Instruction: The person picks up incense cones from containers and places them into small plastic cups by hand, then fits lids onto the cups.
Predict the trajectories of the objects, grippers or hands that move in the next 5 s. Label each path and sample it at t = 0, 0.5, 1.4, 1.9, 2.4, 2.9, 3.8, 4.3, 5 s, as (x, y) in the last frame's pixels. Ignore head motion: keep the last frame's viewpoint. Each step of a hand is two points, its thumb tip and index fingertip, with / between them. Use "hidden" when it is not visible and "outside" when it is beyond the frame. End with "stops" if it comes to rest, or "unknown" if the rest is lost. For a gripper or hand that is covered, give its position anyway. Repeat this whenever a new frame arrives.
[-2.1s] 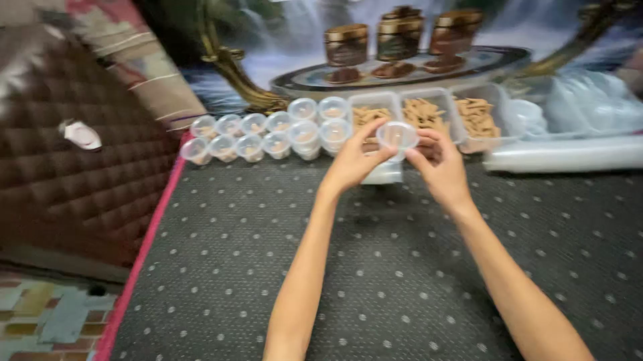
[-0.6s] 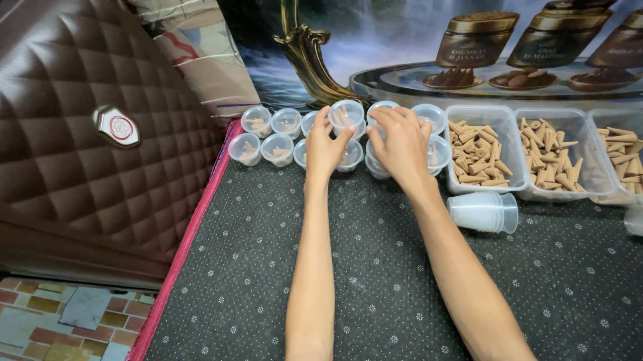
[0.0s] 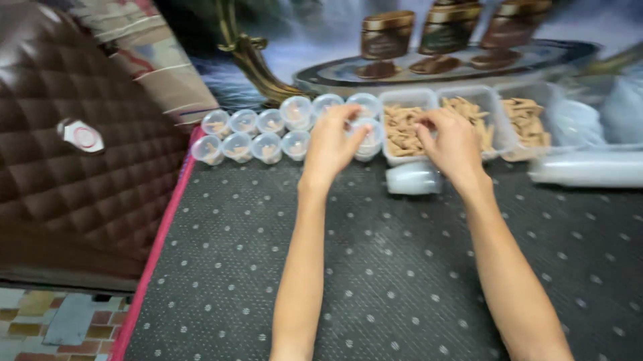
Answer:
short stack of clear cups: (413, 179) (424, 187) (410, 181) stops
small clear plastic cup: hidden hidden (534, 175) (528, 172) (527, 171) (528, 172) (524, 171) (526, 172) (511, 176)
left hand: (368, 129)/(361, 109) (439, 173)/(442, 162) (541, 189)/(527, 170) (532, 189)/(519, 165) (532, 188)/(518, 168) (531, 188)/(517, 167) (525, 191)/(516, 168) (528, 188)/(513, 157) (524, 190)/(509, 154)
right hand: (419, 128)/(416, 123) (437, 178)/(437, 171) (571, 137)/(568, 139) (551, 110)/(549, 110) (530, 123)/(531, 120) (536, 130)/(525, 125) (512, 121)/(506, 125) (567, 118)/(553, 117) (512, 169)/(508, 171)

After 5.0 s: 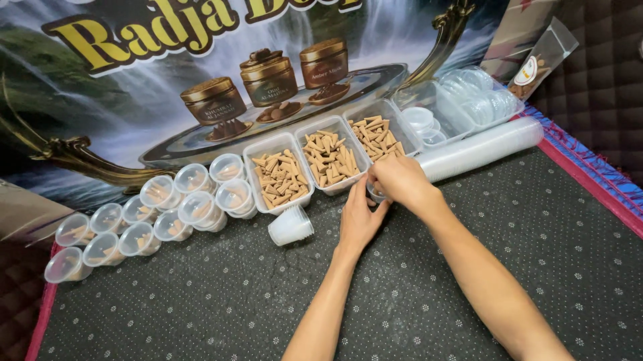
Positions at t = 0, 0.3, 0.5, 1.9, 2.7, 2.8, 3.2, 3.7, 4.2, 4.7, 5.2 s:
tan incense cone: hidden hidden hidden hidden (375, 137) (378, 138) (382, 181) (379, 183) stops
right hand: (378, 184)/(377, 186) (376, 186)/(374, 188) (377, 186)/(375, 189) (364, 144)/(361, 143) (378, 138)/(374, 137) (386, 138)/(383, 140) (387, 173)/(392, 176) (382, 179)/(381, 180) (385, 171)/(381, 173) (369, 144)/(369, 143) (368, 150)/(365, 152)

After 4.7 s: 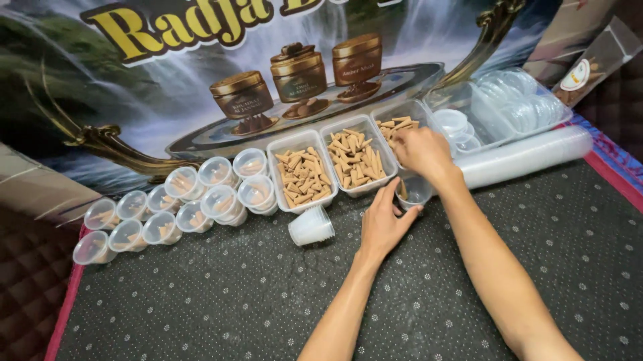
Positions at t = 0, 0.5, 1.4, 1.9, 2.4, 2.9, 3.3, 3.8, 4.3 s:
tan incense cone: hidden hidden (423, 150) (420, 166) (417, 181) (414, 195) stops
right hand: (398, 146)/(397, 144) (396, 152)/(392, 154) (427, 151)/(426, 150) (414, 196)/(413, 196) (412, 192)/(410, 191) (409, 142)/(407, 142) (399, 150)/(403, 151) (396, 152)/(397, 137) (399, 147)/(402, 148)

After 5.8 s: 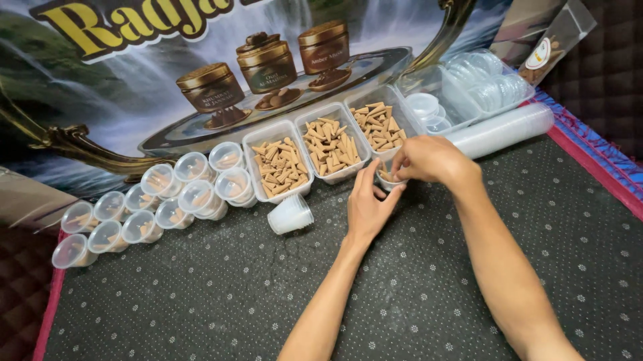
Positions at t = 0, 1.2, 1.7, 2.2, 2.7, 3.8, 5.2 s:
small clear plastic cup: (391, 175) (469, 177) (469, 177) (472, 179) (481, 178) stops
round clear plastic lid: hidden hidden (409, 105) (421, 97) (474, 169) (468, 182) (470, 196)
left hand: (403, 187)/(378, 159) (480, 192)/(459, 161) (482, 191)/(459, 163) (477, 195)/(455, 165) (450, 178)/(446, 168) (455, 177)/(464, 175) (459, 181)/(467, 189)
right hand: (399, 177)/(396, 176) (403, 115)/(411, 103) (406, 113)/(408, 98) (415, 108)/(417, 86) (468, 186)/(468, 153) (487, 180)/(477, 176) (484, 183)/(469, 189)

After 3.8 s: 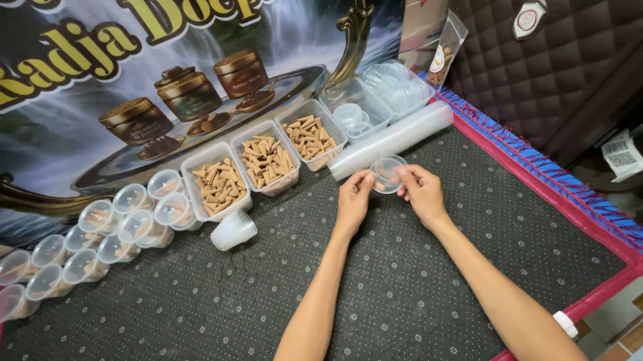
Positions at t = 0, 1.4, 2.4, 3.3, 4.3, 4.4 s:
right hand: (401, 171)/(394, 169) (400, 174)/(389, 181) (403, 175)/(390, 180) (399, 178)/(388, 186) stops

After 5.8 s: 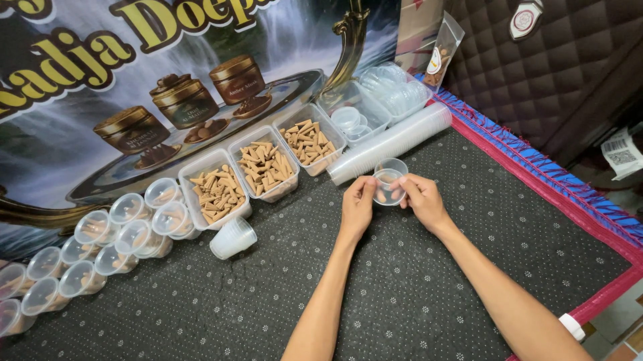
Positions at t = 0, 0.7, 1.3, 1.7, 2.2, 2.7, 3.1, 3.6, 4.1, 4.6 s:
left hand: (371, 177)/(381, 185) (366, 177)/(376, 177) (378, 180)/(389, 181) (367, 177)/(376, 181) (373, 178)/(384, 184) (375, 180)/(379, 187) (366, 175)/(375, 183) (391, 185)/(391, 184) (365, 176)/(376, 183) (382, 179)/(391, 184)

